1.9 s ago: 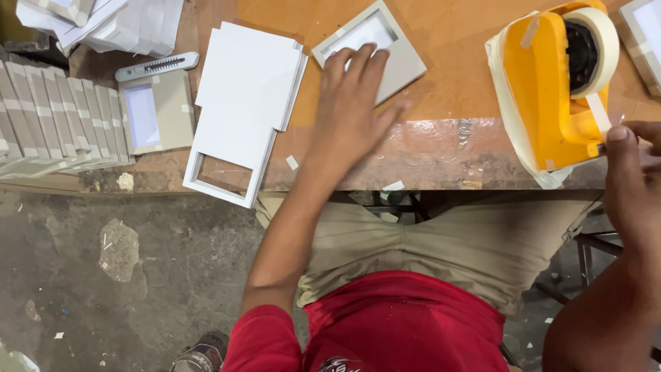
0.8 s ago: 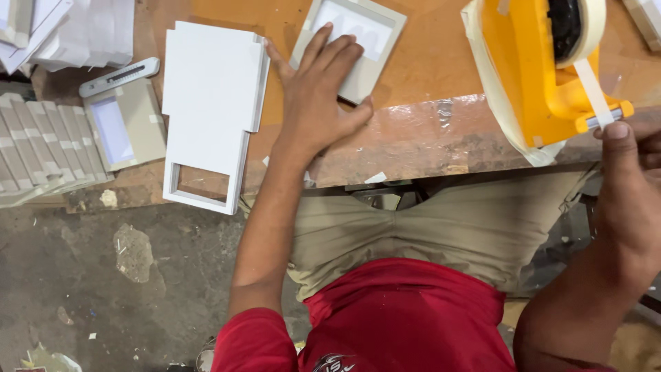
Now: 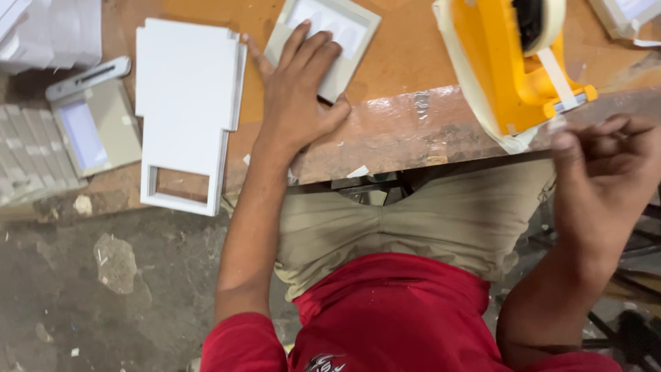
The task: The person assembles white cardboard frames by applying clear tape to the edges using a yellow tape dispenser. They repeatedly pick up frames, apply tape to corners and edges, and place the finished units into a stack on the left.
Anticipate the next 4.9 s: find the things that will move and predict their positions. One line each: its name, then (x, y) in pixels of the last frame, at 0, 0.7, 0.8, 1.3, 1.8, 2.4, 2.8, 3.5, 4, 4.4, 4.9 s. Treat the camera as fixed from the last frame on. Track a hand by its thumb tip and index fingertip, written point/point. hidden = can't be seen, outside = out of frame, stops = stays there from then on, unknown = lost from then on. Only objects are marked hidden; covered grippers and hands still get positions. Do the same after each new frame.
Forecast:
taped grey cardboard box with window: (323, 45) (312, 51) (313, 50) (310, 51) (307, 49) (309, 46) (306, 43) (307, 108) (310, 123) (44, 213) (86, 166)
small piece of masking tape: (558, 125) (346, 79) (349, 80) (340, 77) (334, 80) (335, 83) (332, 83) (337, 130) (342, 170) hidden hidden
left hand: (342, 97)/(339, 51) (340, 95)/(333, 50) (340, 96)/(330, 42) (344, 99)/(323, 32) (345, 98)/(320, 25) (336, 107)/(308, 23) (328, 102)/(258, 14) (334, 185)/(225, 110) (299, 160)/(231, 97) outside (55, 179)/(1, 189)
right hand: (551, 141)/(587, 133) (351, 74)/(367, 46) (354, 75)/(369, 47) (346, 72)/(365, 51) (340, 73)/(361, 51) (341, 77)/(362, 69) (336, 78)/(366, 56) (347, 163)/(357, 133) (354, 167)/(359, 122) (363, 160)/(363, 136) (364, 155)/(364, 137)

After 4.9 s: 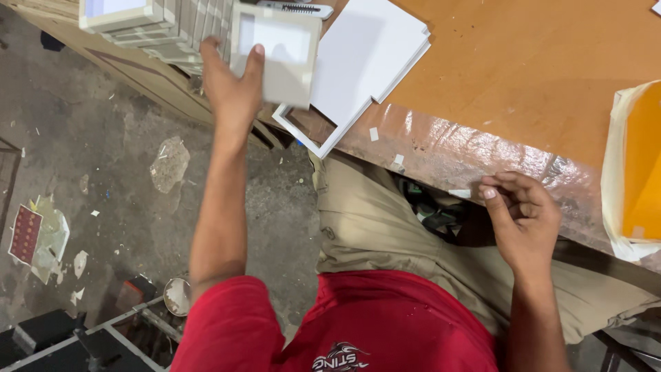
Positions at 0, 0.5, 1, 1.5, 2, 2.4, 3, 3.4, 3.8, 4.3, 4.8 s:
taped grey cardboard box with window: (274, 55) (279, 42) stops
white cardboard box blank with window: (351, 70) (351, 70) (351, 70) (367, 71) (374, 70) (378, 58) (392, 39) (390, 41) (421, 42) (402, 50) (464, 128)
left hand: (257, 47)/(214, 28) (314, 56)/(293, 35) (329, 70)/(316, 54) (345, 59)/(330, 54) (357, 38)/(342, 40) (361, 23)/(339, 16) (371, 10)/outside (362, 19)/outside (401, 37)/(390, 5) (368, 18)/outside (470, 69)/(459, 71)
right hand: (490, 190)/(500, 176) (489, 189)/(500, 177) (492, 188)/(502, 176) (439, 152)/(446, 142) (376, 85)/(403, 61) (381, 74)/(432, 46) (427, 48)/(432, 42) (433, 48)/(439, 42) (447, 51)/(465, 39) (454, 69)/(471, 64) (513, 153)/(535, 141)

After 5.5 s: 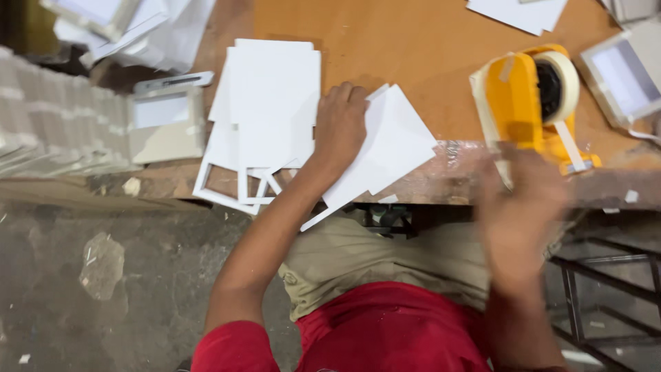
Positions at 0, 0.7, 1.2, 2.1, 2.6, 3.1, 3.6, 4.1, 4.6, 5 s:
white cardboard box blank with window: (372, 155) (369, 155) (367, 154) (381, 175) (384, 182) (386, 181) (384, 182) (382, 183) (381, 185) (385, 177)
small piece of masking tape: hidden hidden hidden (490, 183) (486, 181) (470, 190) (471, 199) (468, 201) (462, 210) hidden
left hand: (367, 105)/(366, 100) (370, 106)/(367, 102) (367, 105)/(365, 101) (429, 173)/(425, 164) (430, 182)/(425, 172) (429, 186)/(432, 178) (430, 194)/(437, 188) (430, 197)/(436, 190) (429, 205)/(436, 195) (422, 174)/(420, 162)
right hand: (492, 163)/(498, 150) (588, 156)/(613, 147) (606, 209)/(632, 200) (503, 172)/(508, 150) (501, 181)/(519, 142) (479, 187)/(494, 134) (484, 198)/(488, 143) (481, 200)/(490, 153) (484, 208)/(487, 162) (495, 146)/(502, 120)

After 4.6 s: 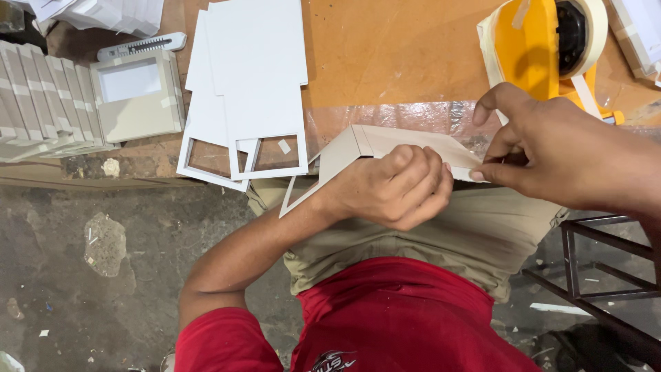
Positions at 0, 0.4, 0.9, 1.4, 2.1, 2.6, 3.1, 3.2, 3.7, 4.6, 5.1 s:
white cardboard box blank with window: (374, 153) (377, 146) (382, 159) (380, 156) (391, 168) (408, 161) (410, 152) (410, 151) (408, 151) (401, 146) (407, 154)
small piece of masking tape: hidden hidden hidden hidden hidden hidden hidden hidden hidden (484, 123) (477, 157)
left hand: (428, 173)/(435, 162) (418, 140)/(416, 126) (392, 88)/(389, 86) (397, 87)/(404, 78) (404, 93)/(416, 84) (383, 85)/(384, 77) (374, 78)/(376, 72) (374, 78)/(375, 72) (373, 78)/(376, 72) (448, 124)/(441, 117) (450, 143)/(438, 152)
right hand: (488, 172)/(493, 118) (503, 102)/(512, 68) (419, 94)/(424, 81) (418, 94)/(422, 84) (416, 94)/(418, 84) (451, 81)/(454, 69) (604, 96)/(607, 98) (607, 99)/(619, 91) (630, 143)/(641, 138) (507, 127)/(521, 88) (496, 162)/(501, 118)

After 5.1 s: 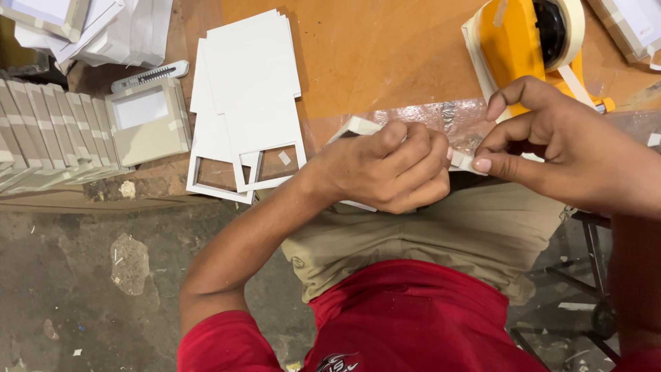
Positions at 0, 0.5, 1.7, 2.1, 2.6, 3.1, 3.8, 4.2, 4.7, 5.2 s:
white cardboard box blank with window: (393, 163) (392, 163) (426, 163) (389, 148) (384, 177) (384, 178) (375, 183) (429, 169) (425, 171) (423, 171)
small piece of masking tape: (465, 161) (464, 166) (420, 64) (458, 114) (471, 174) (465, 183) (453, 179) hidden hidden hidden
left hand: (429, 151)/(418, 160) (426, 158)/(416, 168) (375, 95)/(369, 98) (417, 136)/(408, 130) (430, 187)/(414, 177) (431, 194)/(411, 184) (427, 201)/(420, 180) (371, 104)/(371, 105) (378, 101)/(375, 101) (383, 98)/(387, 88)
right hand: (484, 165)/(485, 121) (482, 169)/(488, 128) (416, 82)/(430, 51) (469, 109)/(462, 49) (487, 168)/(482, 101) (484, 181)/(476, 118) (469, 178)/(497, 95) (417, 113)/(427, 89) (409, 106)/(416, 94) (405, 107)/(406, 99)

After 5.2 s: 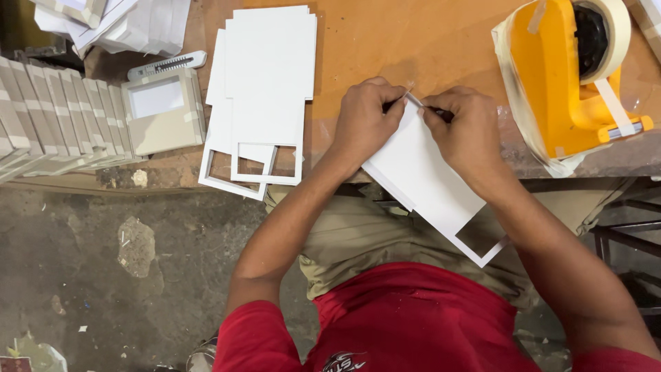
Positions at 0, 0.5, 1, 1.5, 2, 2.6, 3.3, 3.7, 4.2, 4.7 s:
white cardboard box blank with window: (439, 178) (462, 178) (452, 175) (451, 169) (451, 168) (423, 182) (410, 98) (416, 100) (418, 101) (409, 148)
small piece of masking tape: hidden hidden hidden hidden hidden (528, 171) (466, 82) (464, 82) (463, 80) (494, 114)
left hand: (402, 100)/(407, 90) (408, 119)/(417, 96) (390, 113)/(395, 92) (383, 111)/(388, 94) (384, 107)/(391, 88) (386, 154)/(390, 134) (376, 96)/(366, 82) (384, 94)/(382, 92) (387, 87)/(387, 81) (387, 126)/(396, 120)
right hand: (425, 111)/(426, 102) (419, 117)/(422, 109) (630, 128)/(643, 111) (641, 111)/(657, 105) outside (503, 195)/(509, 185) (450, 104)/(457, 90) (451, 100)/(455, 87) (450, 98)/(455, 87) (503, 123)/(528, 88)

